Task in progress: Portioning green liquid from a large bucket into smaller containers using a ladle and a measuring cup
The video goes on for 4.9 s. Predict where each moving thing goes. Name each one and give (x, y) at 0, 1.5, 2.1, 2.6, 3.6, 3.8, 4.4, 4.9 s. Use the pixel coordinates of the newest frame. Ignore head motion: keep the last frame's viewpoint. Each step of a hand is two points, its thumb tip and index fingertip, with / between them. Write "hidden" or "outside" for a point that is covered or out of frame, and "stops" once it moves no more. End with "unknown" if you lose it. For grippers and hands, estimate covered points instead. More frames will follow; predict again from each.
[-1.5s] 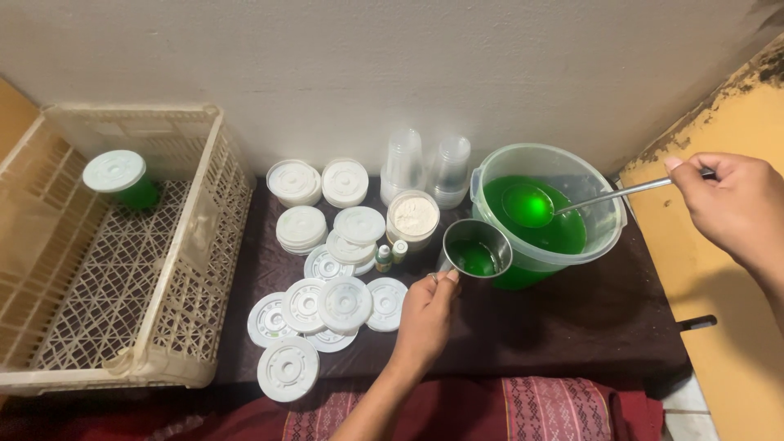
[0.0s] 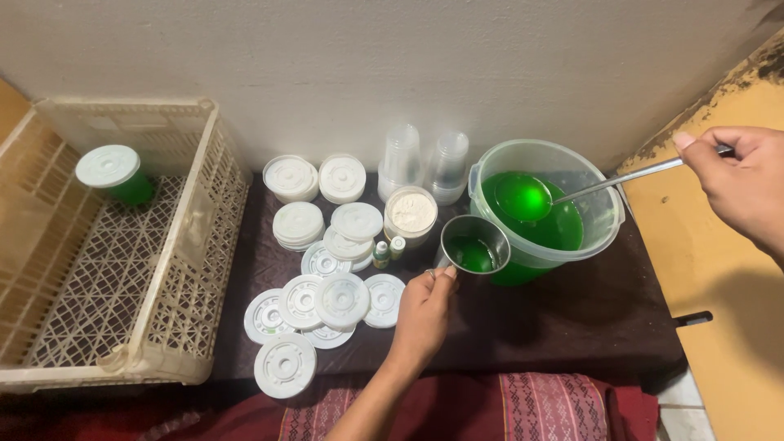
steel ladle: (590, 190) (553, 219) (553, 220) (554, 220) (554, 215) (557, 212) (564, 209) (551, 229)
right hand: (679, 133)/(718, 179) (621, 172)/(632, 211) (623, 175)/(630, 213) (621, 176)/(642, 221) (625, 179)/(648, 223) (629, 176)/(649, 219) (640, 185)/(656, 230) (611, 256)/(639, 278)

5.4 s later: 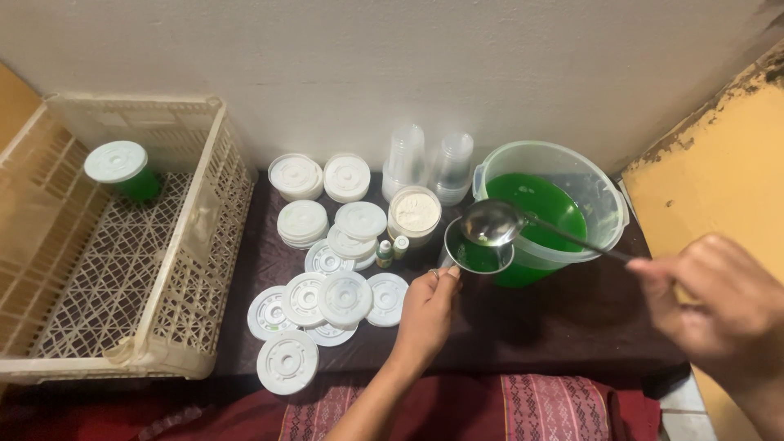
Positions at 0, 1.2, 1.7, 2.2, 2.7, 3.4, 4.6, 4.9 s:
steel ladle: (564, 234) (588, 219) (594, 216) (605, 205) (609, 198) (605, 198) (596, 195) (595, 195)
right hand: (637, 266)/(644, 268) (648, 192)/(662, 233) (668, 185)/(685, 223) (679, 167)/(697, 209) (687, 158)/(705, 201) (683, 154)/(702, 199) (683, 145)/(709, 191) (680, 140)/(716, 186)

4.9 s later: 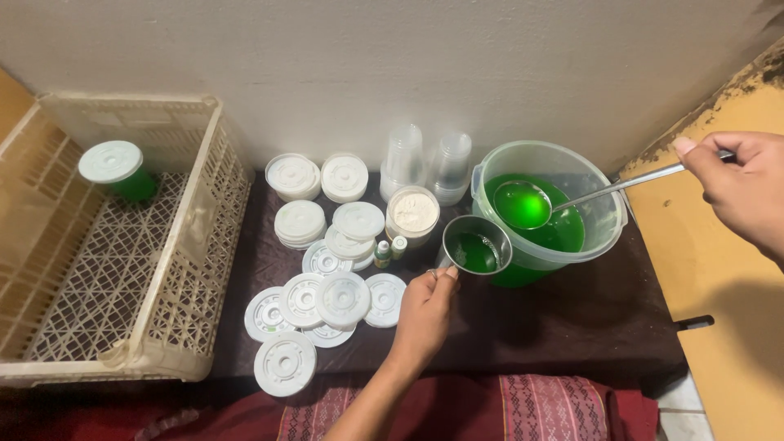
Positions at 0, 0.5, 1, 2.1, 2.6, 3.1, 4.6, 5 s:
steel ladle: (594, 194) (568, 212) (552, 222) (555, 223) (557, 219) (561, 216) (570, 209) (572, 214)
right hand: (679, 138)/(715, 185) (649, 155)/(679, 201) (622, 177)/(626, 209) (632, 185)/(654, 232) (633, 180)/(660, 232) (642, 179)/(669, 235) (657, 185)/(673, 236) (656, 197)/(668, 242)

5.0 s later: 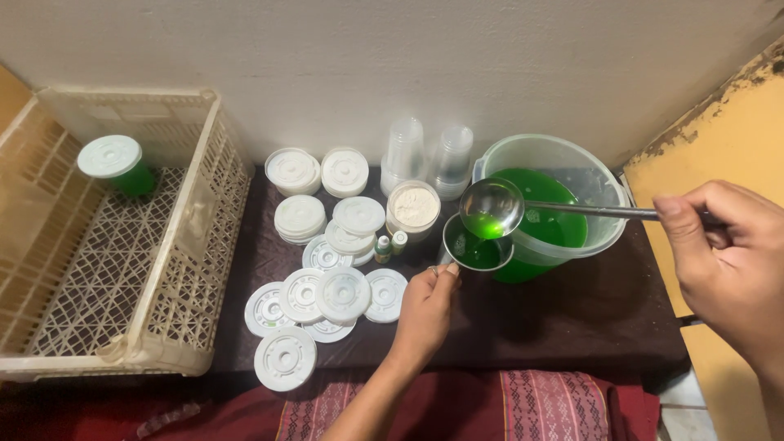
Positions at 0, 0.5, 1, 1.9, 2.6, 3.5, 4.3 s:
steel ladle: (576, 209) (571, 220) (567, 228) (597, 195) (578, 216) (598, 200) (607, 191)
right hand: (663, 193)/(675, 238) (653, 229)/(659, 259) (646, 264)/(651, 275) (650, 186)/(669, 215) (646, 186)/(665, 225) (685, 160)/(705, 205) (692, 146)/(718, 193)

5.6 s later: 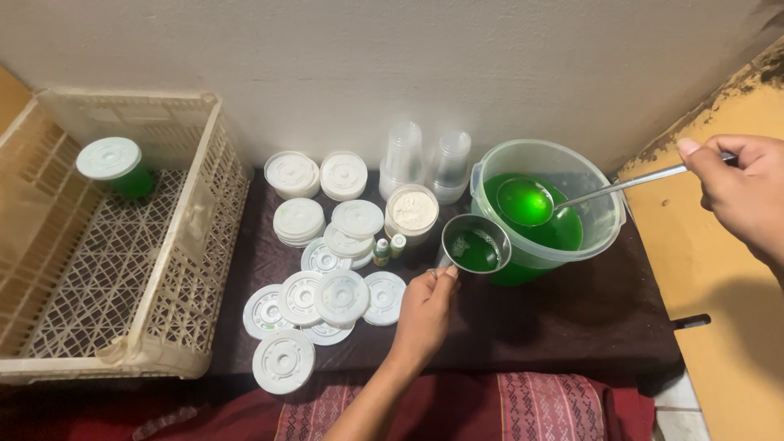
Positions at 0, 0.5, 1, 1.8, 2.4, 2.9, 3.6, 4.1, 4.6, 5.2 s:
steel ladle: (597, 194) (574, 199) (558, 205) (560, 203) (563, 202) (569, 205) (570, 215) (592, 195) (584, 215) (574, 210)
left hand: (452, 268)/(440, 299) (452, 267)/(437, 299) (452, 267)/(437, 299) (451, 267)/(439, 302) (451, 269)/(441, 302) (451, 268)/(438, 301) (451, 267)/(436, 300) (451, 268)/(438, 302) (450, 269)/(439, 304) (436, 276)/(426, 304)
right hand: (684, 141)/(721, 188) (654, 142)/(697, 195) (635, 160)/(658, 211) (640, 163)/(667, 218) (645, 166)/(660, 217) (652, 177)/(664, 224) (648, 203)/(657, 244) (689, 160)/(701, 209) (654, 188)/(666, 232) (635, 200)/(640, 226)

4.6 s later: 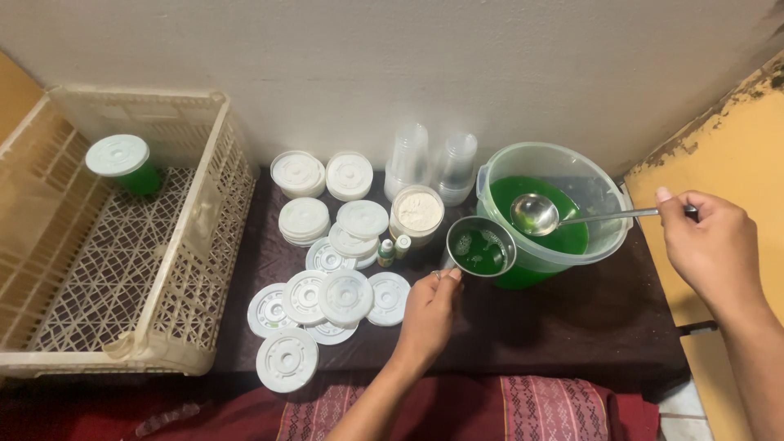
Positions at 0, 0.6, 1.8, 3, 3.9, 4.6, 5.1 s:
steel ladle: (590, 218) (581, 213) (602, 229) stops
steel measuring cup with handle: (480, 249) (465, 253) (453, 269) (453, 278) stops
clear plastic cup: (409, 149) (409, 149) (409, 149) (409, 149) (409, 149) (414, 144) (414, 130)
left hand: (455, 270)/(443, 305) (441, 277)/(430, 305) (435, 293)/(428, 320) (437, 297)/(438, 324) (402, 231)/(395, 234) (427, 147)/(400, 113) (428, 126)/(408, 91)
right hand: (662, 192)/(673, 237) (643, 204)/(646, 231) (646, 264)/(653, 265) (450, 310)/(471, 264) (454, 321)/(482, 265) (457, 325)/(483, 270) (459, 325)/(484, 269)

